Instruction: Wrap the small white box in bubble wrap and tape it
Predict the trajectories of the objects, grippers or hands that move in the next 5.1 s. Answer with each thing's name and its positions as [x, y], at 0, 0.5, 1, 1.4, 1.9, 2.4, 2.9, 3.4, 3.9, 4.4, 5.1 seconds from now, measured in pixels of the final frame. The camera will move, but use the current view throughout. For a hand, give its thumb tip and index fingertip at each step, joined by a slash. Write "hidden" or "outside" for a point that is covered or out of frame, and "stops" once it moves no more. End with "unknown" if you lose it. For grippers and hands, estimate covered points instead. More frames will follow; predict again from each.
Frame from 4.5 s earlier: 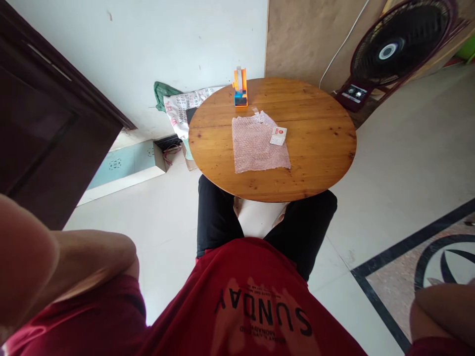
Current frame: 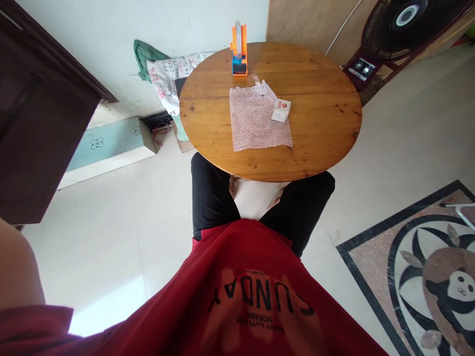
small white box with red logo: [281, 111] [281, 111] [281, 111] [281, 111] [282, 110] [294, 101] [275, 111] [281, 101] [280, 103] [271, 109] [267, 112]
pinkish bubble wrap sheet: [258, 120] [258, 120] [258, 120] [258, 120] [262, 129] [261, 128] [257, 125] [261, 124] [261, 120] [263, 118] [262, 116]

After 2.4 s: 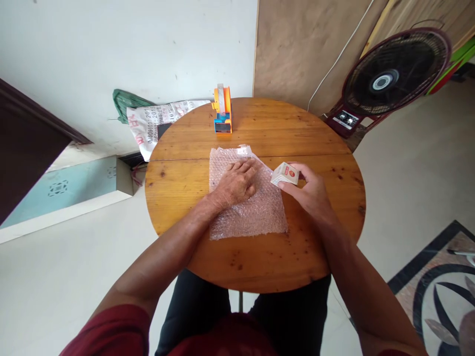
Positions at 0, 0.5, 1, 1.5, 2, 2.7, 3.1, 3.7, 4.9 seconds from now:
small white box with red logo: [285, 176] [262, 194] [269, 173] [269, 171] [258, 182] stops
pinkish bubble wrap sheet: [247, 197] [243, 194] [247, 195] [246, 191] [249, 186] stops
left hand: [252, 186]/[259, 167] [255, 188]/[260, 161] [248, 184]/[256, 160] [244, 189]/[248, 182] [251, 197]/[252, 177] [238, 195]/[255, 168] [236, 194]/[256, 170] [238, 194]/[256, 174] [242, 195]/[257, 174]
right hand: [280, 184]/[283, 170] [262, 203]/[250, 185] [268, 178]/[266, 166] [265, 178]/[265, 166] [255, 191]/[254, 177] [260, 193]/[251, 173] [257, 192]/[250, 175] [262, 192]/[253, 174] [262, 191]/[254, 175]

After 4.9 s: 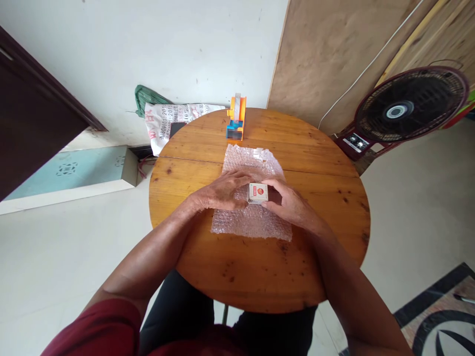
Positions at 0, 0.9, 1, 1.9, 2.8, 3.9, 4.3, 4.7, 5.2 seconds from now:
pinkish bubble wrap sheet: [251, 196] [249, 195] [249, 195] [248, 192] [254, 180] [258, 185] [258, 185] [259, 189] [258, 189]
left hand: [244, 203]/[262, 185] [250, 202]/[266, 188] [251, 203]/[267, 188] [252, 201]/[263, 187] [253, 199]/[254, 197] [253, 196]/[254, 197] unknown
right hand: [265, 202]/[258, 185] [263, 230]/[268, 221] [264, 241]/[269, 225] [272, 224]/[271, 235] [279, 188]/[270, 192] [266, 201]/[268, 208] [267, 202]/[272, 211] stops

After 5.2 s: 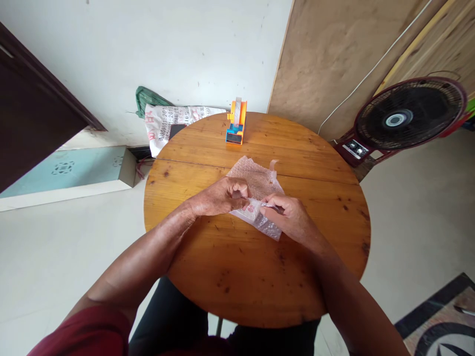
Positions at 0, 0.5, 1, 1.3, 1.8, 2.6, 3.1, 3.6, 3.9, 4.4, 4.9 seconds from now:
pinkish bubble wrap sheet: [256, 195] [257, 196] [255, 195] [254, 195] [247, 190] [242, 193] stops
left hand: [251, 205]/[247, 206] [253, 204]/[246, 205] [255, 206]/[249, 201] [255, 205]/[252, 198] [253, 204]/[253, 199] [216, 196]/[219, 194] [230, 202]/[221, 202] [238, 200]/[227, 201] [232, 200]/[215, 177] [240, 200]/[236, 195] [238, 198]/[229, 200]
right hand: [263, 208]/[270, 218] [266, 208]/[272, 218] [266, 205]/[267, 205] [267, 202]/[265, 200] [255, 211]/[251, 211] [253, 214]/[252, 209] stops

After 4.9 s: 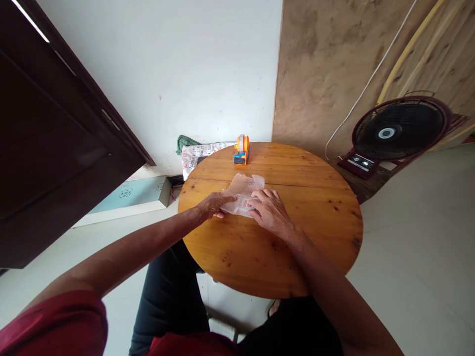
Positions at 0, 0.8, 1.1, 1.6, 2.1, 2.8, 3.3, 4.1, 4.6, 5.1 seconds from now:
pinkish bubble wrap sheet: [243, 196] [249, 195] [250, 195] [252, 194] [254, 196] [254, 195] [257, 196] [255, 196] [247, 196] [245, 197]
left hand: [238, 198]/[234, 202] [243, 200]/[240, 200] [245, 199]/[242, 198] [247, 204]/[250, 202] [248, 207]/[252, 203] [248, 211]/[255, 205] [249, 212]/[256, 207] [249, 212]/[257, 207] [245, 213]/[251, 196] [241, 212]/[248, 194]
right hand: [249, 210]/[248, 207] [250, 209]/[247, 208] [250, 209]/[247, 208] [251, 209]/[249, 207] [255, 209]/[257, 203] [258, 199]/[264, 208] [261, 207]/[267, 213] [256, 199]/[269, 184] [252, 216]/[258, 193] [252, 216]/[251, 197]

